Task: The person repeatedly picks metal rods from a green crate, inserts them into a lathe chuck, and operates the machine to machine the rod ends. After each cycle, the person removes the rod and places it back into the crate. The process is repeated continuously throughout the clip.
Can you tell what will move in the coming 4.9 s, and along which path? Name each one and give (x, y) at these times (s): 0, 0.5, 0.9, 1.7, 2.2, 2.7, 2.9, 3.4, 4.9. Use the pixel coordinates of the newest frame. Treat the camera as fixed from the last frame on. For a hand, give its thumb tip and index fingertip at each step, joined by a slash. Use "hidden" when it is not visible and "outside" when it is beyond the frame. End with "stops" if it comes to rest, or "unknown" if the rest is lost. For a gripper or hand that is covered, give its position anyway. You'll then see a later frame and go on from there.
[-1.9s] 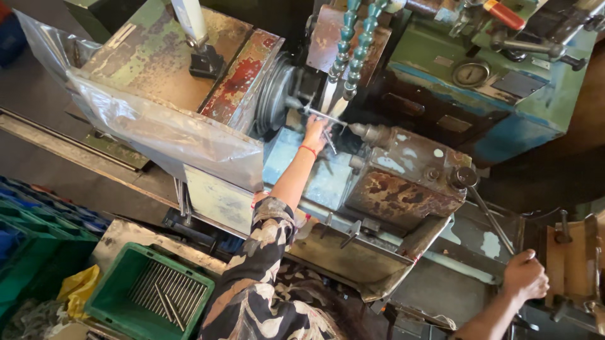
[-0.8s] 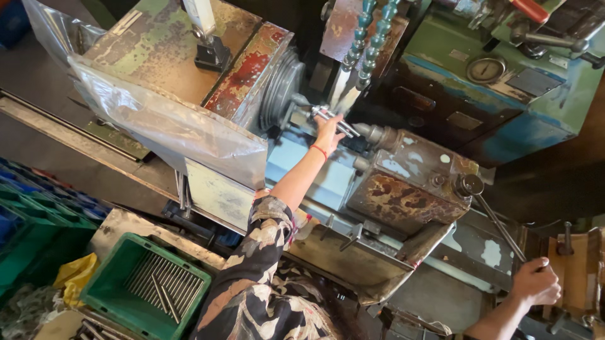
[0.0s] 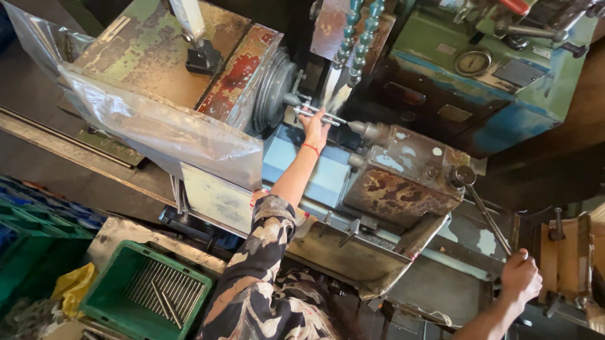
steel rod: (319, 117) (317, 120) (316, 158) (182, 276) (160, 293) (155, 299) (171, 290) (187, 322) (166, 290)
ring-shaped metal lathe dog: (299, 110) (300, 110) (307, 140) (148, 312) (116, 337) outside outside (199, 336) outside
long metal tailstock lever: (490, 220) (501, 225) (500, 246) stops
left hand: (325, 102)/(305, 96) (322, 96)/(306, 95) (321, 143)/(318, 153) (167, 301)/(160, 317) (126, 326)/outside (109, 331)/outside outside/(127, 330) outside outside
right hand: (523, 242)/(520, 258) (542, 261)/(540, 270) (408, 319)/(394, 322) (205, 313)/(204, 314) (151, 315)/(150, 327) outside (130, 334)/(132, 330) outside/(219, 338) outside

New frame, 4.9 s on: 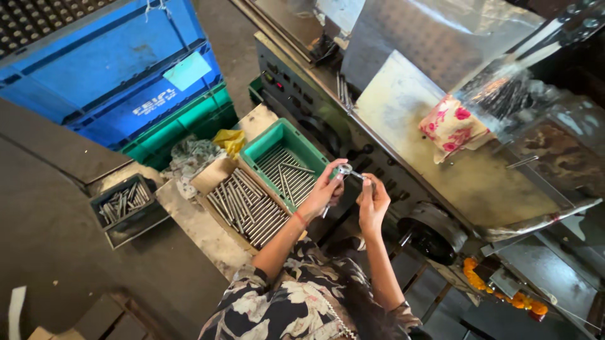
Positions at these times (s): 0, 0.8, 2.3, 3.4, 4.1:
steel rod: (332, 195) (328, 196) (348, 215) (462, 105) (518, 86)
ring-shaped metal lathe dog: (347, 171) (347, 176) (369, 194) (473, 96) hidden
left hand: (340, 179)/(343, 166) (359, 180)/(353, 179) (381, 198)/(375, 196) (480, 104)/(479, 99) (543, 46)/(524, 48)
right hand: (366, 180)/(363, 176) (364, 190)/(368, 189) (381, 220)/(373, 233) outside outside

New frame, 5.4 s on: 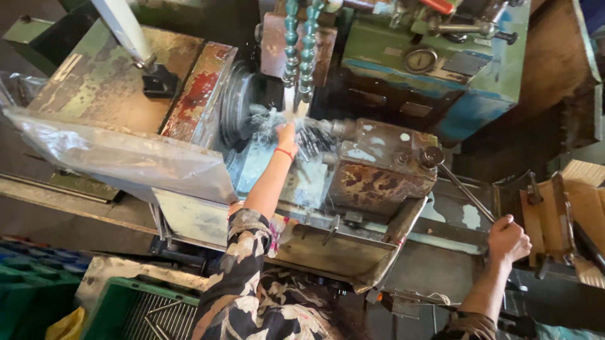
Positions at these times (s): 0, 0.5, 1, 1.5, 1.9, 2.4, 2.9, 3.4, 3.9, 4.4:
steel rod: hidden hidden (292, 124) (309, 126) (302, 131) (289, 128) (285, 124) (284, 135) (195, 265) (119, 335)
steel rod: (298, 162) (299, 167) (303, 143) (304, 127) (308, 126) (295, 124) (293, 120) (295, 121) (295, 121) hidden
ring-shaped metal lathe dog: hidden hidden hidden (286, 112) (286, 115) (275, 117) (273, 115) hidden hidden hidden
ring-shaped metal lathe dog: hidden hidden (274, 114) (294, 111) (281, 119) (265, 122) (264, 121) (267, 110) (195, 260) (121, 331)
long metal tailstock lever: (467, 193) (467, 193) (463, 197) (467, 193) (468, 192) (468, 192) (465, 195) (471, 205) (471, 205) hidden
left hand: (296, 115)/(294, 116) (295, 111)/(295, 111) (295, 113)/(286, 107) (311, 105)/(299, 101) (307, 109)/(293, 108) (293, 110)/(276, 108) (286, 105)/(271, 105) (287, 112)/(286, 120) (210, 258)/(194, 261) (135, 320)/(135, 326)
right hand: (512, 210)/(504, 227) (511, 214)/(505, 227) (506, 221)/(500, 234) (517, 211)/(509, 222) (518, 211)/(505, 224) (517, 210)/(509, 221) (501, 213)/(500, 227) (416, 302)/(403, 302) (383, 311)/(376, 319) (296, 304)/(303, 302)

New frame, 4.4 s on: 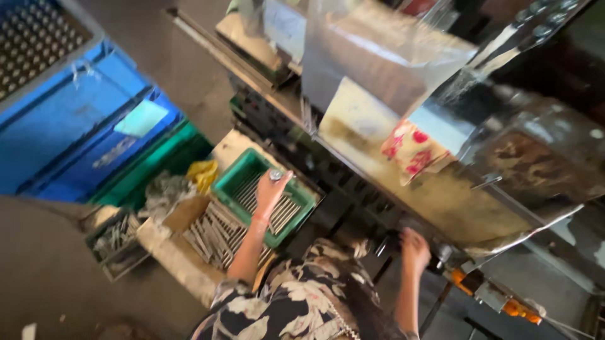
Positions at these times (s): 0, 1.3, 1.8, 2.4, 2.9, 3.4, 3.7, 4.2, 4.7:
steel rod: (274, 177) (265, 195) (278, 212) hidden hidden hidden hidden hidden hidden
ring-shaped metal lathe dog: (276, 175) (253, 180) (315, 161) (353, 213) (349, 209) (355, 212) (352, 206) (347, 214) (340, 210)
left hand: (289, 172)/(284, 177) (266, 169)/(264, 182) (283, 211)/(287, 206) (256, 190)/(252, 190) (272, 192)/(274, 186) (274, 170)/(269, 169) (283, 178)/(274, 171) (263, 187)/(265, 184) (281, 191)/(282, 188)
right hand: (409, 227)/(410, 231) (271, 178)/(273, 173) (330, 169)/(330, 166) (365, 220)/(365, 218) (360, 216)/(359, 214) (365, 221)/(365, 218) (361, 215)/(363, 213) (356, 222)/(358, 220) (350, 220)/(351, 217)

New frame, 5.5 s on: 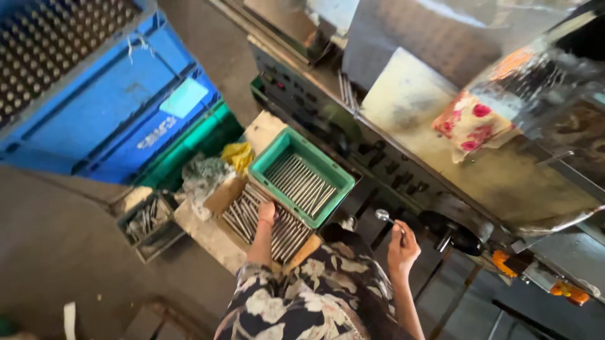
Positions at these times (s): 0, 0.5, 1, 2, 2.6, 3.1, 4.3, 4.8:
steel rod: hidden hidden hidden hidden hidden hidden (561, 38) (544, 49)
steel rod: hidden hidden (365, 175) (523, 286) (502, 265) (419, 251) (549, 76) (543, 66)
ring-shaped metal lathe dog: hidden hidden hidden hidden hidden hidden (543, 21) (534, 31)
ring-shaped metal lathe dog: (384, 216) (392, 220) (422, 207) (531, 272) (513, 265) (464, 238) (549, 46) (545, 41)
left hand: (272, 190)/(279, 195) (268, 184)/(271, 181) (368, 179)/(369, 183) (544, 291)/(539, 276) (535, 279)/(523, 272) (470, 245)/(462, 242) (582, 36)/(566, 32) (564, 28)/(549, 24)
right hand: (396, 225)/(397, 221) (403, 231)/(404, 227) (437, 221)/(437, 215) (540, 277)/(517, 283) (520, 283)/(522, 274) (459, 273)/(446, 266) outside outside

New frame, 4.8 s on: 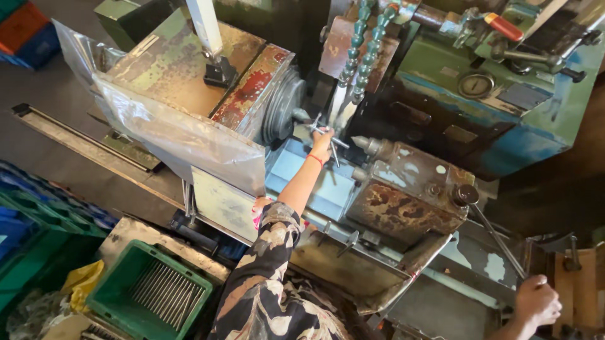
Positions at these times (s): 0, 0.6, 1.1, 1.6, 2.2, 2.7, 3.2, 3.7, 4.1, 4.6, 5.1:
steel rod: (331, 137) (322, 131) (324, 132) (294, 189) (186, 273) (144, 302) (115, 316) (156, 289) (165, 310) hidden hidden
steel rod: (334, 151) (331, 131) (334, 130) (329, 134) (329, 134) hidden hidden hidden hidden hidden hidden
ring-shaped metal lathe dog: (315, 125) (305, 124) (306, 124) (292, 168) (188, 270) (146, 300) (117, 315) (131, 284) (223, 314) (244, 337) (239, 336)
ring-shaped metal lathe dog: (327, 131) (314, 121) (314, 121) (303, 130) hidden hidden hidden hidden hidden hidden hidden
long metal tailstock lever: (498, 240) (499, 241) (502, 249) (504, 254) hidden hidden hidden hidden hidden hidden hidden
left hand: (337, 119)/(328, 116) (331, 118)/(315, 112) (329, 117)/(312, 115) (306, 174)/(301, 181) (199, 270)/(187, 271) (160, 287)/(152, 307) (127, 295)/(125, 313) (164, 284)/(164, 287) (156, 299)/(160, 300) (180, 298)/(177, 292) (163, 290)/(163, 285)
right hand: (545, 275)/(536, 284) (551, 277)/(536, 286) (542, 286)/(540, 295) (399, 324)/(389, 326) (282, 298)/(279, 297) (181, 291)/(178, 299) (143, 300)/(143, 299) (154, 287)/(157, 281) (242, 324)/(248, 318) outside outside

